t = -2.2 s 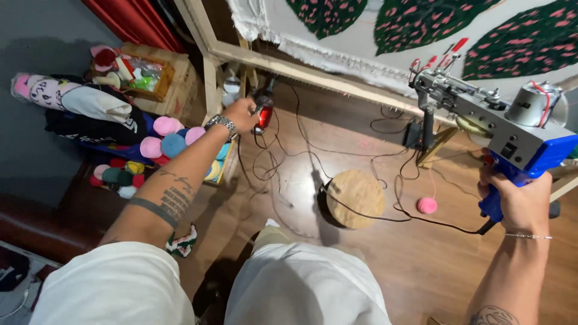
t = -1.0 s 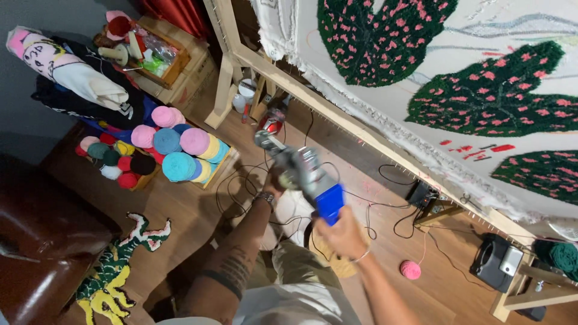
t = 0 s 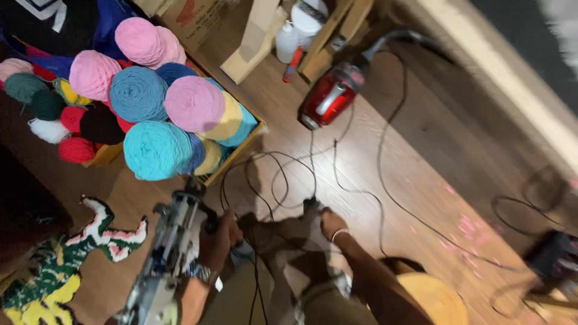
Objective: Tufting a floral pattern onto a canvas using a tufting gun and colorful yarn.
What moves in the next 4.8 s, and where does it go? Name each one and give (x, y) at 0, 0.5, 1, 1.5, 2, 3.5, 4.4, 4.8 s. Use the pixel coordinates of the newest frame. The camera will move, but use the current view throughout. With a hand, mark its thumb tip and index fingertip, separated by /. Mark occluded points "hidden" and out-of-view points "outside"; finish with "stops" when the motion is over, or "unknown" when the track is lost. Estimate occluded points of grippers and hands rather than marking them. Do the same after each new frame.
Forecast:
silver and blue tufting gun: (163, 271) (217, 244) (247, 216) (249, 208) (248, 205) (228, 161) outside hidden
black power supply cable: (357, 191) (357, 191) (348, 184) (344, 163) (376, 175) (371, 194) stops
left hand: (230, 208)/(227, 237) (280, 200)/(282, 209) (322, 171)/(323, 163) (320, 174)/(320, 175) (336, 183)/(335, 184) (338, 38)/(335, 42) outside unknown
right hand: (324, 222)/(320, 212) (324, 208)/(324, 202) (336, 162)/(333, 164) (350, 171)/(350, 166) (373, 181)/(367, 177) outside outside outside

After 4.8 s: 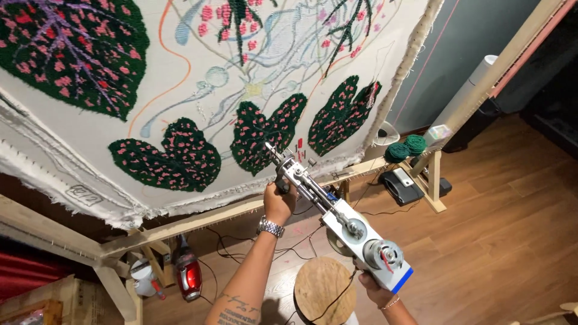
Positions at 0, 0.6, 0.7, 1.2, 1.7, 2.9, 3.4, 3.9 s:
silver and blue tufting gun: (345, 224) (378, 203) (383, 200) (394, 195) (392, 181) (372, 176) (367, 180) (364, 179)
left hand: (293, 182)/(292, 186) (323, 172)/(323, 180) (328, 170)/(328, 179) (343, 173)/(342, 183) (335, 171)/(331, 178) (322, 169)/(315, 180) (316, 175)/(313, 182) (316, 175)/(311, 182)
right hand: (358, 276)/(362, 256) (388, 249)/(390, 239) (391, 248)/(394, 238) (410, 238)/(407, 228) (413, 214)/(404, 211) (389, 205)/(382, 202) (386, 204)/(383, 202) (384, 205)/(385, 204)

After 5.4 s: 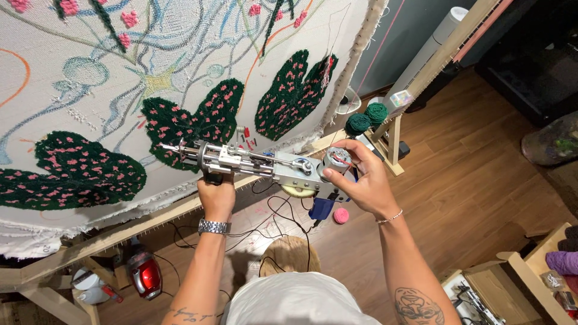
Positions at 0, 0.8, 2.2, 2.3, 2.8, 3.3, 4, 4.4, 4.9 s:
silver and blue tufting gun: (291, 172) (297, 177) (279, 172) (272, 173) (277, 172) (284, 176) (292, 179) (300, 178) (302, 179)
left hand: (231, 168)/(231, 174) (237, 180)/(236, 182) (231, 184)/(230, 188) (223, 186)/(224, 189) (223, 181)/(225, 187) (234, 182)/(234, 182) (240, 177)/(236, 167) (246, 174)/(240, 160) (248, 174)/(244, 159)
right hand: (324, 171)/(331, 146) (342, 148)/(339, 160) (377, 130)/(346, 105) (401, 123)/(373, 101) (370, 139)/(332, 129) (310, 206)/(309, 199) (315, 211)/(316, 202) (325, 212)/(322, 205) (327, 214)/(324, 207)

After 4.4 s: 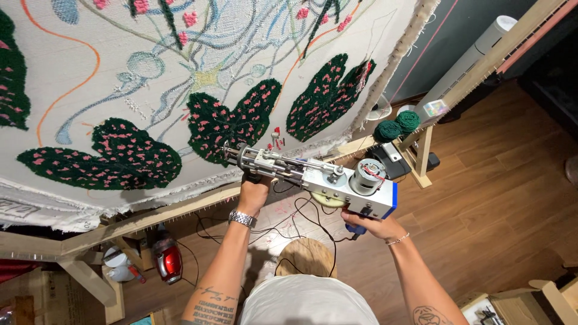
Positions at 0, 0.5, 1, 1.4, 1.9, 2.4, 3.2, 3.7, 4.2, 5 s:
silver and blue tufting gun: (325, 181) (328, 182) (327, 183) (331, 179) (335, 171) (335, 169) (335, 169) (335, 169) (336, 169) (338, 181)
left hand: (272, 172)/(268, 157) (274, 171)/(272, 156) (275, 171)/(270, 156) (275, 173)/(273, 162) (276, 174)/(277, 172) (276, 177)/(274, 181) (276, 180)/(270, 192) (276, 181)/(267, 194) (277, 183)/(269, 195) (289, 191)/(286, 190)
right hand: (348, 218)/(345, 210) (350, 220)/(348, 212) (351, 221)/(350, 213) (354, 219)/(352, 212) (352, 213)/(350, 208) (354, 211)/(348, 204) (354, 212)/(347, 206) (354, 212)/(347, 207) (356, 212)/(350, 208) (367, 219)/(360, 219)

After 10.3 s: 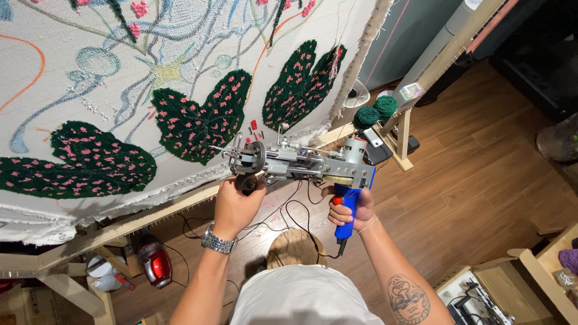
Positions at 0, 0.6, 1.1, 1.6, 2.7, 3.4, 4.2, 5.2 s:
silver and blue tufting gun: (312, 167) (310, 166) (311, 166) (313, 166) (301, 173) (307, 166) (291, 187) (282, 241)
left hand: (263, 182)/(259, 182) (261, 183)/(257, 180) (262, 184)/(255, 189) (264, 184)/(257, 189) (271, 188)/(263, 195) (253, 177)/(249, 192) (235, 171)/(235, 166) (277, 170)/(277, 161)
right hand: (365, 191)/(325, 196) (370, 178)/(325, 197) (377, 182)/(329, 201) (377, 182)/(332, 202) (337, 183)/(313, 209) (328, 194)/(342, 172) (321, 207)/(330, 179) (312, 244)/(259, 229)

